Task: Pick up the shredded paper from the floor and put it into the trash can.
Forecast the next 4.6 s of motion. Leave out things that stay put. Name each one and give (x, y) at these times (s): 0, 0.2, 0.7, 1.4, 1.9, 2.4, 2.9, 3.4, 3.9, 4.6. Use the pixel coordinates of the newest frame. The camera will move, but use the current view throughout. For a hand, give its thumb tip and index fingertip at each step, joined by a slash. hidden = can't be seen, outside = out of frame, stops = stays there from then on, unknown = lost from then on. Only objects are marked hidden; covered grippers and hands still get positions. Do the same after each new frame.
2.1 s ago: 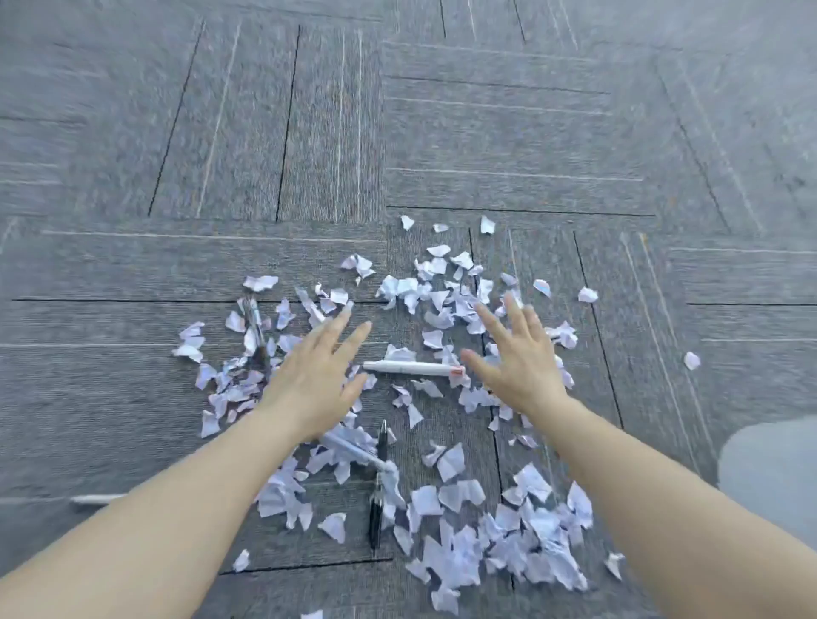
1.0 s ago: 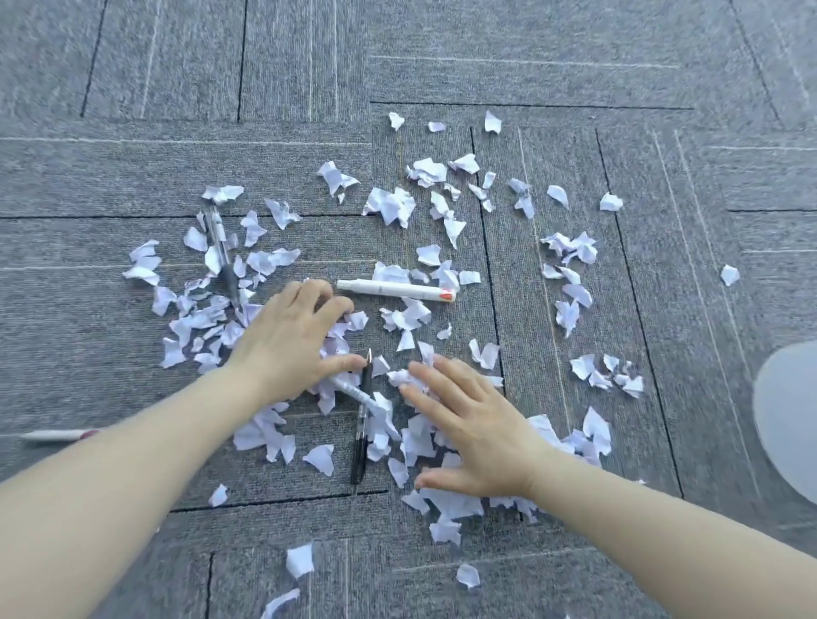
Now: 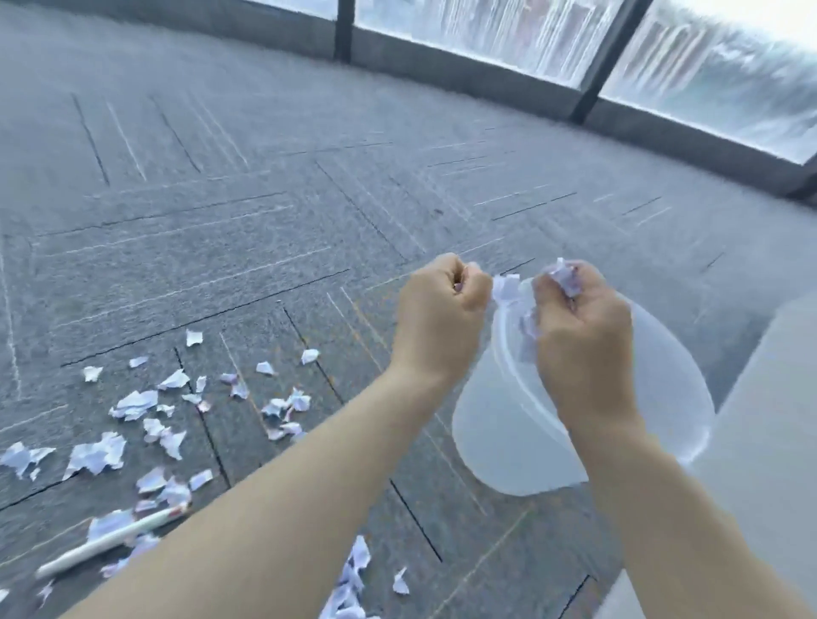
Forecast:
bunch of white paper scraps: (526, 291) (655, 309) (581, 424) (581, 424) (581, 424) (581, 424) (581, 424) (581, 424) hidden hidden
bunch of white paper scraps: outside outside outside outside outside (285, 577) (336, 424) (602, 333) hidden hidden
left hand: (474, 271)/(468, 304) (603, 295)/(603, 315) (604, 301)/(590, 323) (264, 530)/(248, 484) outside (282, 595)/(256, 555) (315, 424)/(298, 442) (610, 330)/(593, 335) (337, 395)/(349, 412) outside
right hand: (540, 273)/(540, 294) (660, 292)/(657, 307) (667, 301)/(641, 297) (276, 438)/(272, 401) outside/(315, 577) (285, 578)/(281, 558) (344, 419)/(354, 452) (622, 322)/(619, 327) (362, 386)/(349, 381) outside

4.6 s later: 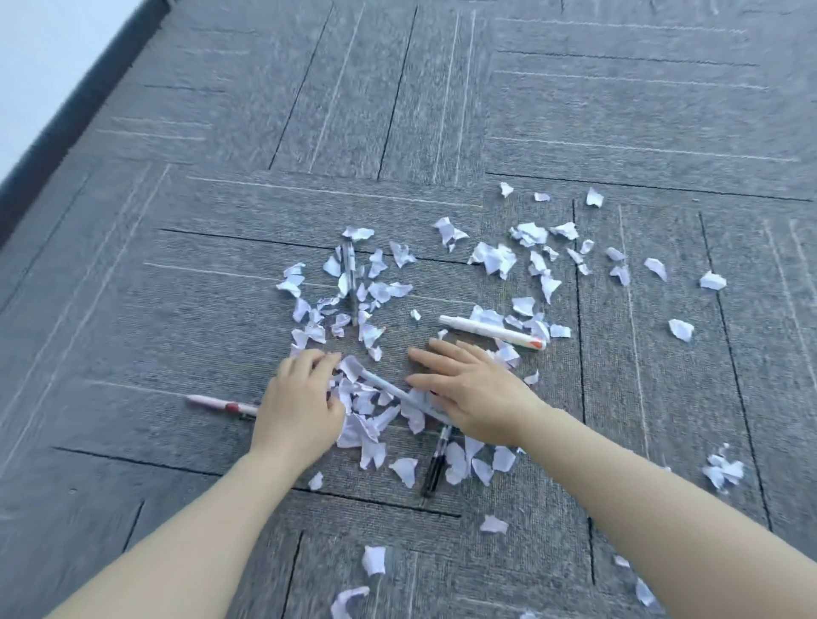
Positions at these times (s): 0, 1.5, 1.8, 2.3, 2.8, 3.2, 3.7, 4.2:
bunch of white paper scraps: (370, 415) (556, 424) (454, 504) (488, 526) (505, 511) (502, 503) outside outside
left hand: (329, 392)/(335, 354) (371, 465)/(367, 447) (406, 577)/(369, 491) (451, 614)/(417, 506) (506, 534)/(492, 473) (492, 518)/(471, 522) outside unknown
right hand: (433, 387)/(404, 368) (541, 412)/(546, 374) (507, 491)/(501, 445) (577, 519)/(591, 452) (509, 540)/(511, 472) (532, 501)/(543, 503) unknown

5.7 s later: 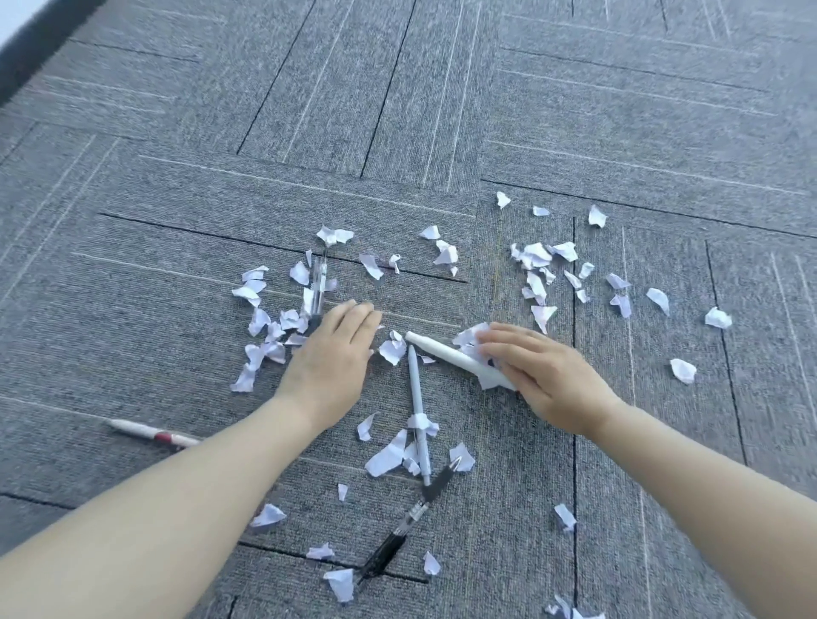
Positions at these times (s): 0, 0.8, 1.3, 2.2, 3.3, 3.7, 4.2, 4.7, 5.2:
white marker with orange mark: (460, 360) (446, 399) stops
bunch of white paper scraps: (475, 342) (481, 374) (529, 267) (558, 360) hidden hidden hidden hidden hidden
bunch of white paper scraps: hidden hidden hidden (527, 368) (527, 368) (527, 368) (540, 358) (540, 362) (558, 363)
left hand: (358, 346)/(372, 309) (391, 337)/(382, 346) (460, 252)/(426, 212) (467, 276)/(443, 302) outside (536, 330)/(512, 278) (534, 332)/(553, 319) (515, 299)/(512, 264) (505, 306)/(509, 268)
right hand: (500, 360)/(475, 340) (479, 368)/(491, 373) (510, 264)/(543, 230) (573, 363)/(572, 376) outside (670, 335)/(702, 297) (628, 339)/(632, 304) (567, 336)/(561, 301) (558, 210)/(569, 182)

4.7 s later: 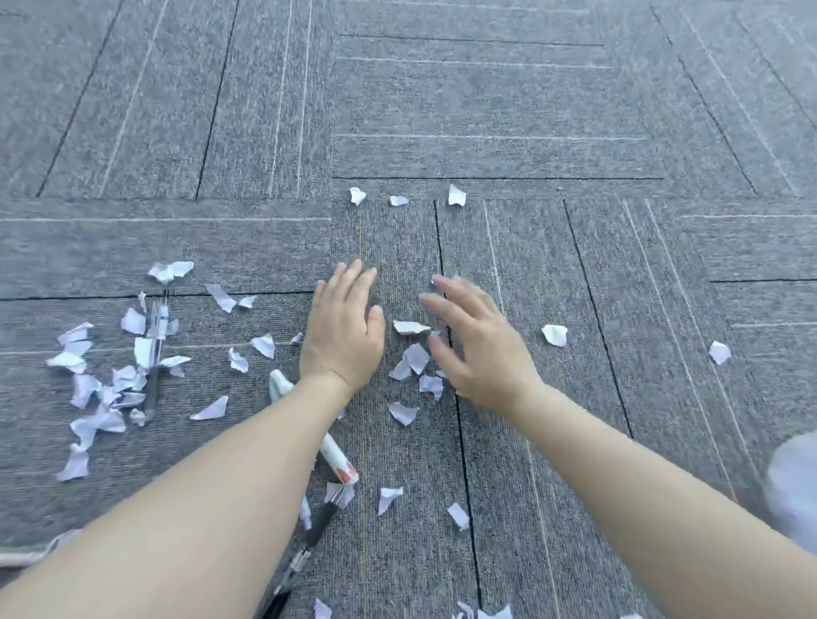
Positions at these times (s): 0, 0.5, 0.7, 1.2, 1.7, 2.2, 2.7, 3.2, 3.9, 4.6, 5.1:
bunch of white paper scraps: (416, 361) (426, 360) (426, 360) (426, 360) (426, 360) (440, 370) (459, 414) (488, 448) (499, 509) (500, 606) (495, 617)
left hand: (375, 302)/(371, 265) (366, 312)/(367, 270) (364, 311)/(365, 267) (365, 317)/(362, 271) (366, 312)/(359, 263) (377, 263)/(378, 225) (469, 384)/(464, 338) (508, 447)/(518, 393) (504, 505)/(505, 451) (519, 596)/(513, 494) outside/(490, 565)
right hand: (430, 331)/(422, 294) (411, 199)/(419, 168) (418, 240)/(408, 221) (381, 224)/(364, 202) (415, 295)/(410, 262) (479, 377)/(476, 336) (683, 389)/(700, 355) (673, 395)/(666, 354) outside/(542, 544) outside (500, 582)/(494, 508)

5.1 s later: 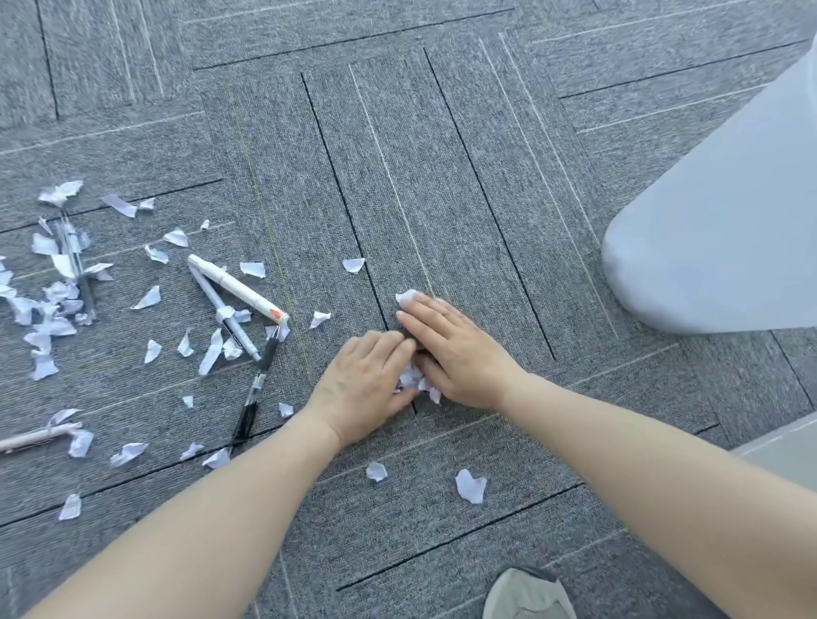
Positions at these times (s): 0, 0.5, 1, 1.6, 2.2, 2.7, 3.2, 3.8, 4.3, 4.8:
bunch of white paper scraps: (415, 378) (423, 409) (409, 386) (406, 412) (438, 297) outside hidden hidden hidden hidden
bunch of white paper scraps: hidden hidden hidden hidden hidden hidden hidden (431, 321) (469, 384) (479, 409)
left hand: (415, 385)/(406, 348) (388, 312)/(381, 261) (381, 351)/(369, 358) (410, 466)/(397, 391) (424, 279)/(407, 311) outside (695, 6)/(699, 65) (330, 437)/(300, 398) (321, 417)/(314, 418) (252, 494)/(246, 500)
right hand: (413, 354)/(404, 311) (444, 489)/(412, 424) (439, 393)/(436, 389) (426, 435)/(416, 388) (463, 290)/(463, 302) outside outside (424, 315)/(435, 316) (455, 399)/(453, 371) (472, 418)/(465, 393)

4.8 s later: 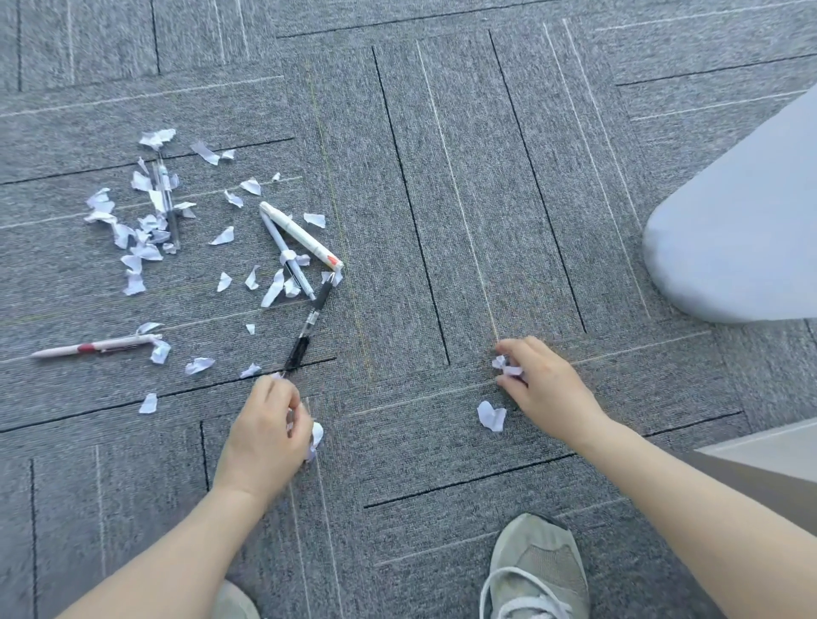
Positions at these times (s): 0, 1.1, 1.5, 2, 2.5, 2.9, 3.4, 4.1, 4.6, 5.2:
white marker with orange mark: (301, 236) (301, 236) (301, 236) (296, 227) (259, 217) (259, 217) (259, 217) (252, 210) (367, 158) (367, 158)
black pen: (308, 329) (308, 329) (308, 329) (308, 329) (307, 294) (298, 302) (298, 302) (298, 302) hidden hidden
bunch of white paper scraps: (508, 368) (465, 381) (347, 316) (334, 279) (333, 278) (312, 249) (314, 253) (296, 222) outside hidden
left hand: (300, 413)/(297, 414) (241, 380)/(249, 377) (286, 387)/(261, 361) (237, 320)/(242, 326) (256, 278)/(250, 292) (254, 251)/(249, 247) (247, 287)/(241, 309) (248, 239)/(245, 262) outside outside
right hand: (501, 375)/(497, 352) (463, 362)/(466, 379) (338, 302)/(330, 308) (332, 277)/(348, 279) (327, 272)/(338, 268) (308, 246)/(308, 243) (302, 240)/(306, 247) (284, 217)/(284, 222) outside outside

